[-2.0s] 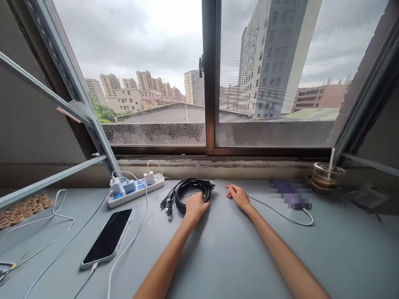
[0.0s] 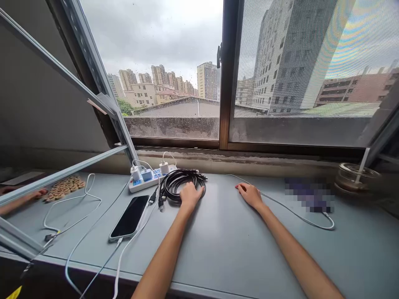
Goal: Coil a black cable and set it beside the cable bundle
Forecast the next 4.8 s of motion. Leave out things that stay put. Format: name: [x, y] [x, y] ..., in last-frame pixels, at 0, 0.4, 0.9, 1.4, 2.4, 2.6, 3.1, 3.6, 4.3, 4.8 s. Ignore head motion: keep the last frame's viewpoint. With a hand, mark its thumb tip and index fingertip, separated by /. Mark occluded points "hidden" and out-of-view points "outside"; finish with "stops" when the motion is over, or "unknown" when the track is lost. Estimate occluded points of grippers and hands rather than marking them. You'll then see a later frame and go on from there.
thick black cable: hidden hidden hidden hidden hidden [180, 178] [173, 163] [206, 131] [219, 149] [218, 137]
left hand: [202, 187]/[193, 188] [197, 185]/[193, 189] [199, 180]/[197, 181] [204, 192]/[201, 188] [196, 182]/[195, 183] [190, 175]/[189, 175] [191, 168]/[185, 166] [209, 127]/[211, 131] [216, 126]/[221, 127] [197, 122]/[200, 121]
right hand: [236, 185]/[237, 188] [236, 185]/[237, 187] [236, 185]/[237, 188] [236, 186]/[238, 188] [236, 185]/[237, 188] [236, 185]/[237, 188] [235, 185]/[237, 188] [232, 150]/[221, 161] [213, 148]/[208, 147] [260, 125]/[250, 128]

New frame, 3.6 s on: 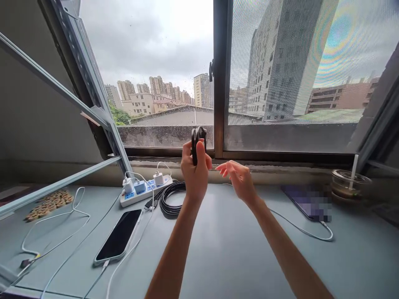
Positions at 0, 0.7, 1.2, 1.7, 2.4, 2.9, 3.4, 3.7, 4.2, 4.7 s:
thick black cable: [199, 145] [212, 162] [212, 150] [217, 160] [218, 160] [220, 155] [222, 156] [215, 160] [213, 162] [218, 160]
left hand: [201, 141]/[204, 145] [209, 140]/[214, 140] [190, 136]/[193, 135] [213, 140]/[221, 139] [203, 136]/[210, 133] [140, 137]/[160, 143] [155, 142]/[168, 138] [178, 139]/[183, 134] [174, 142]/[170, 135] [165, 144]/[161, 138]
right hand: [226, 162]/[216, 173] [206, 161]/[202, 160] [252, 138]/[242, 141] [233, 148]/[227, 148] [242, 142]/[232, 150] [271, 142]/[268, 146] [267, 141]/[260, 141] [241, 156]/[234, 153] [256, 167]/[256, 173] [305, 145]/[303, 150]

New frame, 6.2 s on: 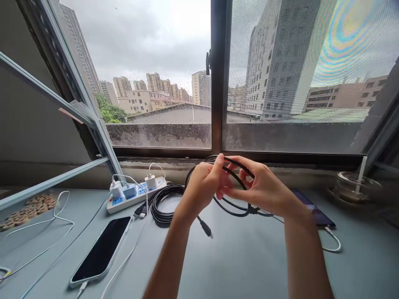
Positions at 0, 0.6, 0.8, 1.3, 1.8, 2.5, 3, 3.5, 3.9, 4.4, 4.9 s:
thick black cable: [228, 183] [243, 176] [241, 173] [229, 166] [254, 163] [236, 147] [221, 158] [214, 161] [221, 163] [226, 170] [224, 168]
left hand: [225, 156]/[231, 191] [227, 173]/[219, 143] [225, 157]/[225, 159] [206, 148]/[196, 174] [236, 167]/[230, 199] [225, 154]/[230, 161] [210, 150]/[207, 157] [200, 145]/[201, 163] [199, 143]/[197, 168] [205, 144]/[211, 145] [222, 154]/[222, 161]
right hand: [223, 190]/[220, 162] [244, 165]/[236, 149] [250, 157]/[247, 140] [244, 150]/[246, 138] [267, 143]/[273, 128] [254, 151]/[248, 137] [231, 154]/[244, 135] [224, 155]/[232, 134] [235, 150]/[238, 143] [236, 149]/[232, 145] [236, 149]/[239, 137]

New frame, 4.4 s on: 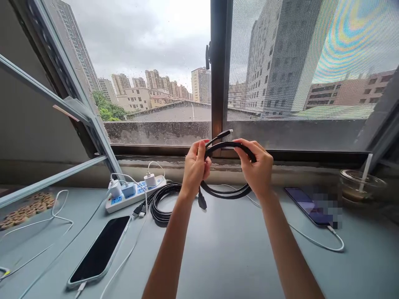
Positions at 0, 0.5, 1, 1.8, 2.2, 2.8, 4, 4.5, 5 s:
thick black cable: [228, 169] [225, 167] [224, 170] [229, 176] [228, 178] [222, 199] [223, 204] stops
left hand: [205, 141]/[211, 143] [222, 152]/[223, 159] [216, 149]/[210, 149] [219, 148]/[218, 163] [213, 172]/[215, 167] [211, 189]/[217, 182] [186, 181]/[184, 181] [190, 183]/[185, 186] unknown
right hand: [237, 147]/[233, 143] [237, 147]/[240, 134] [238, 148]/[243, 149] [232, 155]/[229, 150] [234, 160]/[237, 153] [229, 188]/[230, 187] [250, 160]/[251, 164] [251, 158]/[249, 163] [249, 152]/[247, 163]

